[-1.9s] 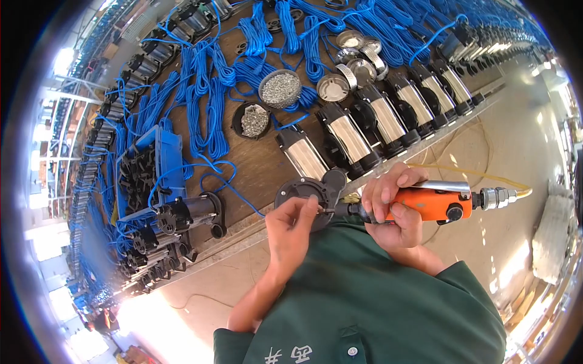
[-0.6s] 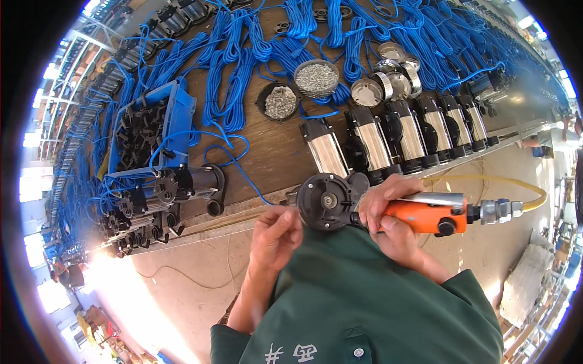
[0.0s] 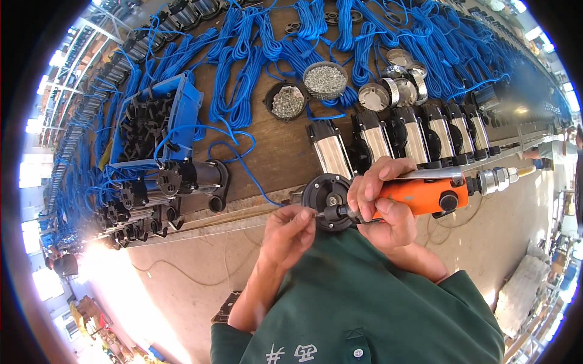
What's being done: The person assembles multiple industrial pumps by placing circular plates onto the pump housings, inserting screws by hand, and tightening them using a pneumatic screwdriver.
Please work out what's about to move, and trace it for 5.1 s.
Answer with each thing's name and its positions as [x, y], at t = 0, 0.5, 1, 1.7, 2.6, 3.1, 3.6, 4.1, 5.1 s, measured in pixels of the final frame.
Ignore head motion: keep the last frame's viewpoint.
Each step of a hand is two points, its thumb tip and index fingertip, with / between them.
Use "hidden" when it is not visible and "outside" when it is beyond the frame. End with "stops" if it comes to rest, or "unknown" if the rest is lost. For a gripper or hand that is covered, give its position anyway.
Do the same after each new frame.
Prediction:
orange pneumatic screwdriver: [419, 197] [388, 208] [375, 216] [465, 199] [421, 194] [403, 197] [405, 194] [443, 190] [443, 182]
round silver strainer plate: [373, 97] [373, 97] [373, 97] [373, 97] [373, 97] [373, 97] [382, 85] [305, 143] [336, 203]
left hand: [304, 210]/[314, 210] [282, 196]/[288, 187] [279, 201]/[285, 193] [334, 188]/[345, 188] [344, 204]/[356, 190] [384, 91]/[395, 82] [382, 69]/[381, 62] [300, 170]/[292, 152] [344, 227]/[336, 181]
right hand: [383, 204]/[387, 171] [348, 210]/[348, 200] [338, 218]/[333, 202] [438, 199]/[446, 167] [390, 190]/[399, 174] [381, 190]/[380, 177] [372, 189]/[375, 183] [411, 183]/[422, 164] [424, 177]/[427, 164]

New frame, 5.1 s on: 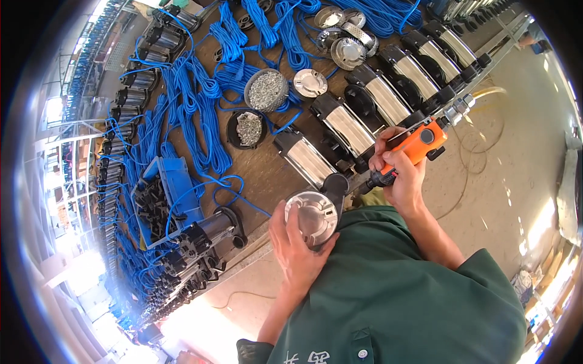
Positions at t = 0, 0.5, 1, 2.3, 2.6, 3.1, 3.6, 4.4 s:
orange pneumatic screwdriver: [414, 148] [423, 151] [437, 160] [425, 158] [370, 195] [357, 190] [331, 171] [308, 182]
left hand: [332, 234]/[294, 205] [243, 143]/[240, 139] [237, 131]/[240, 127] [248, 165]/[253, 160] [259, 209]/[270, 200] [275, 198]/[286, 198] [319, 232]/[268, 201] [328, 233]/[282, 207]
right hand: [388, 154]/[386, 136] [400, 156]/[399, 139] [417, 164]/[417, 148] [384, 168]/[384, 127] [315, 207]/[310, 160] [306, 201]/[301, 165] [297, 191]/[284, 170] [276, 205]/[270, 194]

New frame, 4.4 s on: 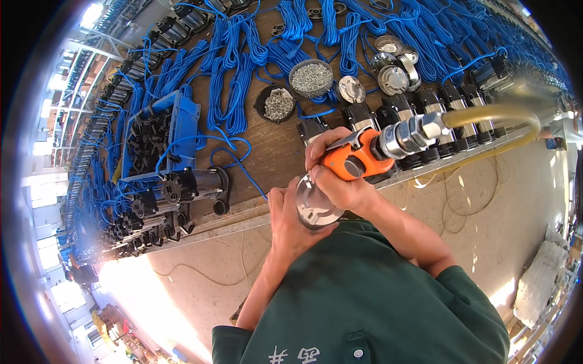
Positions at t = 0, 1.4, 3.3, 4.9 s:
orange pneumatic screwdriver: [353, 157] [398, 196] [417, 188] [428, 116]
steel and black pump: [317, 207] [317, 207] [317, 207] [263, 161]
round silver strainer plate: [318, 203] [317, 196] [317, 194] [267, 214]
left hand: [328, 222]/[299, 179] [302, 212]/[312, 212] [348, 227]/[338, 189] [269, 246]/[245, 227]
right hand: [313, 167]/[314, 153] [353, 208]/[358, 183] [384, 192]/[390, 174] [266, 145]/[264, 149]

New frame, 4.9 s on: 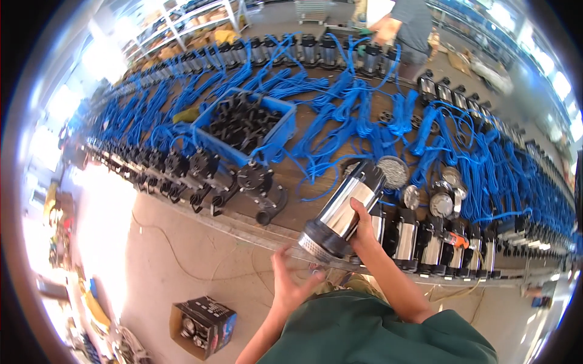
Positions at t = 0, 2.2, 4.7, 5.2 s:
steel and black pump: [344, 209] [298, 199] stops
left hand: [320, 269]/[303, 245] [350, 243]/[346, 244] unknown

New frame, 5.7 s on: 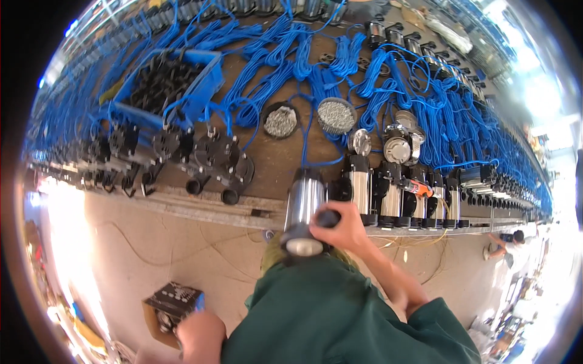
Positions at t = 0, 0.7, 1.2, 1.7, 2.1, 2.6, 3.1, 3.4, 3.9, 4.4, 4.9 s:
steel and black pump: [305, 211] [341, 234] [341, 229] [342, 229] [342, 229] [342, 229] [347, 228] stops
round black cover plate: hidden hidden hidden hidden [336, 180] [338, 230] [345, 227] stops
blue power cable: [319, 164] [289, 193] [295, 187] stops
left hand: [204, 344]/[178, 304] [275, 193]/[284, 196] [291, 212]/[290, 206] [354, 192]/[334, 190] [327, 169]/[323, 175] [331, 258]/[342, 249] [345, 253]/[341, 207] [347, 250]/[339, 209] [350, 249]/[339, 210] [310, 139]/[306, 135] [340, 124]/[342, 112]
right hand: [318, 228]/[323, 220] [377, 222]/[371, 222] [371, 217]/[364, 217] [392, 220]/[386, 216] [396, 231]/[390, 227] [385, 216]/[380, 213] [377, 218]/[373, 214] [375, 219]/[370, 216] [376, 220]/[370, 219] [417, 189]/[409, 192] [419, 185]/[414, 193]

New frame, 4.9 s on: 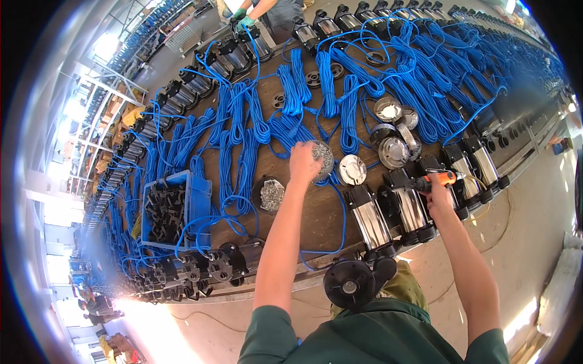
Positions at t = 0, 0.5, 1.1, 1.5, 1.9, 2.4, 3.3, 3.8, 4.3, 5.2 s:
orange pneumatic screwdriver: [439, 179] [502, 190] [525, 246] [524, 252] [519, 258] [517, 254] [405, 325] [403, 321] [390, 258] [367, 273]
left hand: [318, 164]/[314, 150] [301, 156]/[303, 157] [310, 171]/[299, 165] [299, 155]/[300, 159] [293, 188]/[289, 191] [288, 211]/[283, 212] [306, 293]/[317, 288] [331, 280]/[340, 280] [343, 271]/[347, 265] [334, 292]/[332, 290]
right hand: [430, 174]/[429, 184] [501, 184]/[493, 163] [510, 241]/[519, 215] [508, 251]/[513, 224] [503, 257]/[509, 231] [500, 256]/[505, 227] [375, 315]/[375, 285] [367, 314]/[365, 292] [363, 262]/[359, 243] [345, 275]/[337, 257]

